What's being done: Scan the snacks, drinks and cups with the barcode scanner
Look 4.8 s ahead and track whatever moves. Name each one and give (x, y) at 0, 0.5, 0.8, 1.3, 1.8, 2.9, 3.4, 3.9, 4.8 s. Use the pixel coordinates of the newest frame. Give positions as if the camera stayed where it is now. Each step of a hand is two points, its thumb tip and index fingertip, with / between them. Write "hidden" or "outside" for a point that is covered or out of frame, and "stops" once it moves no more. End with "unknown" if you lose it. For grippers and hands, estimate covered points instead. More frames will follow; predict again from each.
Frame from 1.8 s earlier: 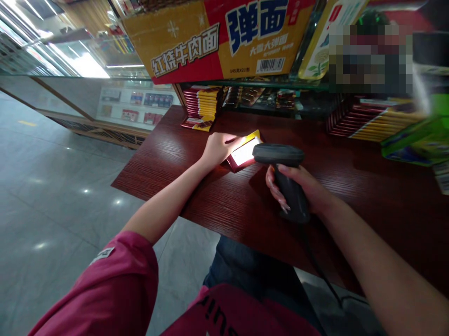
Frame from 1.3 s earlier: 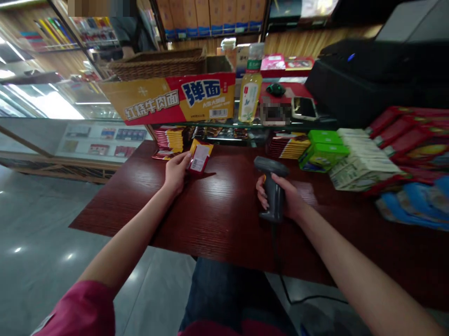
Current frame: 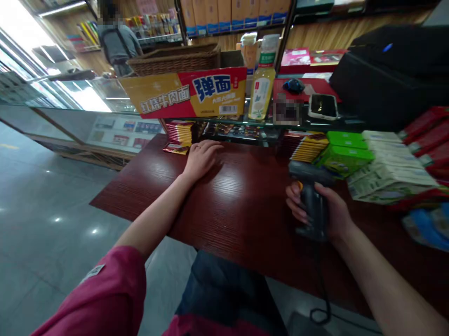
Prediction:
black barcode scanner: (312, 196) (266, 194) (252, 190) (250, 193) (249, 195) (330, 201) (331, 201) (307, 196) (249, 172)
yellow and maroon snack packet: (176, 149) (190, 152) (216, 160) (223, 172) (224, 173) (298, 167) (292, 168) stops
yellow and maroon snack packet: hidden hidden hidden hidden hidden (181, 123) (181, 123) (181, 125) (212, 136)
left hand: (216, 154)/(223, 147) (187, 157)/(189, 151) (208, 171)/(215, 162) (216, 162)/(218, 166) (216, 164)/(216, 170) (286, 175)/(301, 170) (226, 150)/(233, 141) (178, 131)/(182, 121) (202, 138)/(204, 133)
right hand: (313, 184)/(301, 196) (263, 183)/(258, 195) (249, 181)/(245, 192) (243, 186)/(241, 198) (241, 187)/(241, 198) (328, 187)/(312, 200) (333, 189)/(317, 202) (305, 182)/(296, 198) (247, 164)/(241, 174)

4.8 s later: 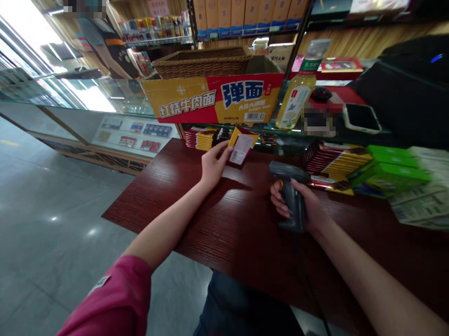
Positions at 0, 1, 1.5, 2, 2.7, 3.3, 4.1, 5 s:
black barcode scanner: (291, 191) (336, 228) (366, 241) (388, 240) (421, 238) (418, 239) (243, 174) (335, 222)
yellow and maroon snack packet: (241, 147) (275, 186) (287, 170) (333, 190) (337, 185) (332, 182) stops
yellow and maroon snack packet: hidden hidden hidden hidden hidden (208, 134) (200, 132) (285, 189)
left hand: (231, 148)/(231, 143) (274, 179)/(274, 177) (281, 172)/(284, 166) (324, 193)/(337, 193) (322, 192)/(335, 187) (259, 171)/(273, 160) (193, 140)/(199, 133) (279, 180)/(277, 179)
right hand: (288, 182)/(279, 192) (335, 218)/(318, 230) (356, 225)/(340, 238) unknown

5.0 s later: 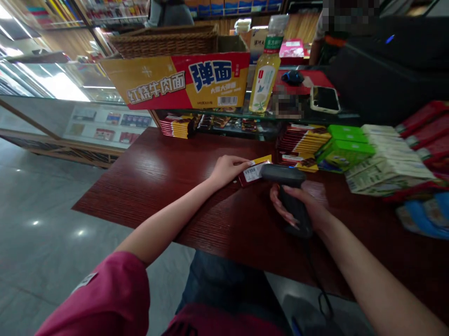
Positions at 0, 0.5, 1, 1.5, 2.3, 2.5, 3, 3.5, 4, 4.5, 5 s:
black barcode scanner: (290, 193) (291, 196) (362, 197) (368, 192) (222, 161) (210, 156) (224, 171) (258, 189) (289, 195) (378, 195) (350, 199)
yellow and maroon snack packet: (255, 170) (254, 170) (307, 161) (306, 158) (300, 160) (300, 160) (300, 160) (300, 160) (300, 160) hidden hidden
yellow and maroon snack packet: hidden hidden hidden (195, 120) (170, 119) (167, 122) (200, 148) (230, 164) (244, 149) (307, 158) (300, 157)
left hand: (250, 162)/(250, 162) (248, 164)/(249, 163) (289, 165)/(299, 160) (294, 167)/(302, 158) (174, 132)/(178, 120) (173, 129)/(178, 122) (200, 143)/(202, 141) (229, 156)/(231, 155) (239, 151)/(242, 146) (297, 165)/(307, 161) (248, 152)/(255, 145)
right hand: (283, 188)/(276, 198) (282, 186)/(277, 197) (367, 189)/(342, 195) (379, 184)/(349, 191) (217, 151)/(216, 156) (204, 147)/(204, 151) (217, 164)/(217, 170) (250, 181)/(249, 191) (289, 187)/(278, 194) (393, 186)/(363, 195) (355, 187)/(332, 197)

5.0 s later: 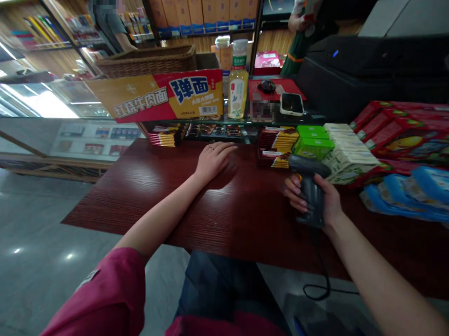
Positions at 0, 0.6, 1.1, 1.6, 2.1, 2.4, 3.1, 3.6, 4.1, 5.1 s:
black barcode scanner: (310, 187) (215, 168) (212, 176) (212, 179) (258, 187) (308, 187) (310, 187) (231, 179) (219, 174) (229, 178)
yellow and maroon snack packet: (163, 130) (158, 132) (189, 156) (193, 165) (202, 149) (270, 153) (276, 152) (268, 153) stops
yellow and maroon snack packet: hidden hidden hidden hidden hidden hidden (166, 132) (162, 133) (187, 146) (205, 164)
left hand: (229, 155)/(235, 147) (158, 139)/(164, 133) (189, 149)/(193, 147) (196, 156)/(198, 156) (197, 149)/(199, 144) (255, 162)/(267, 156) (249, 161)/(260, 152) (159, 144)/(158, 131) (183, 144)/(185, 144) (201, 156)/(201, 159)
right hand: (312, 176)/(298, 187) (213, 158)/(209, 169) (208, 168)/(206, 180) (203, 172)/(207, 184) (257, 178)/(248, 188) (311, 177)/(300, 189) (317, 177)/(303, 188) (230, 168)/(226, 181) (218, 165)/(214, 178) (223, 170)/(223, 183)

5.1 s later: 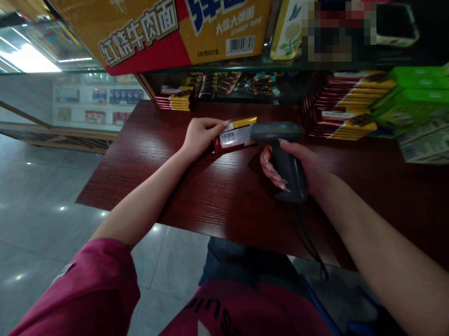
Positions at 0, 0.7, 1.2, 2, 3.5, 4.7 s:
black barcode scanner: (284, 156) (418, 189) (435, 185) (265, 145) (320, 170) (410, 175)
yellow and maroon snack packet: (236, 134) (367, 113) (350, 113) (350, 113) (350, 113) hidden
yellow and maroon snack packet: hidden hidden (187, 83) (177, 96) (237, 124) (353, 109)
left hand: (229, 122)/(228, 126) (348, 117)/(361, 109) (281, 121)/(296, 104) (181, 106)/(175, 93) (231, 121)/(231, 118) (228, 113)/(233, 91)
right hand: (278, 143)/(270, 162) (434, 174)/(381, 189) outside/(401, 184) (264, 128)/(257, 148) (318, 158)/(299, 175) (417, 155)/(379, 179)

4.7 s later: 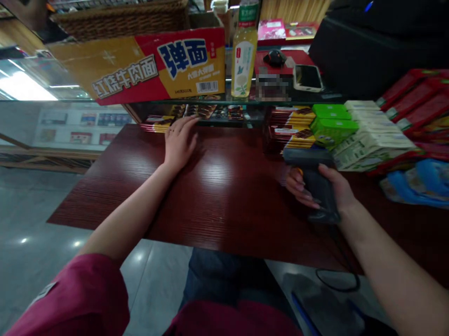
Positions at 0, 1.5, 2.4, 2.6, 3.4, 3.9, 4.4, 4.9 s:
black barcode scanner: (315, 179) (230, 172) (314, 189) (318, 186) (269, 173) (192, 153) (207, 163) (213, 164)
yellow and maroon snack packet: (159, 119) (205, 159) (294, 128) (297, 133) (292, 130) stops
yellow and maroon snack packet: hidden hidden (163, 120) (163, 120) (153, 123) (154, 124) (175, 139) (181, 147)
left hand: (198, 136)/(201, 120) (203, 151)/(205, 152) (276, 137)/(287, 129) (286, 144)/(298, 136) (159, 137)/(155, 119) (162, 134)/(167, 129) (179, 134)/(183, 141) (184, 138)/(187, 144)
right hand: (314, 165)/(302, 184) (220, 163)/(223, 178) (317, 181)/(296, 192) (320, 174)/(299, 188) (265, 163)/(259, 176) (183, 144)/(185, 156) (197, 155)/(200, 168) (205, 155)/(206, 169)

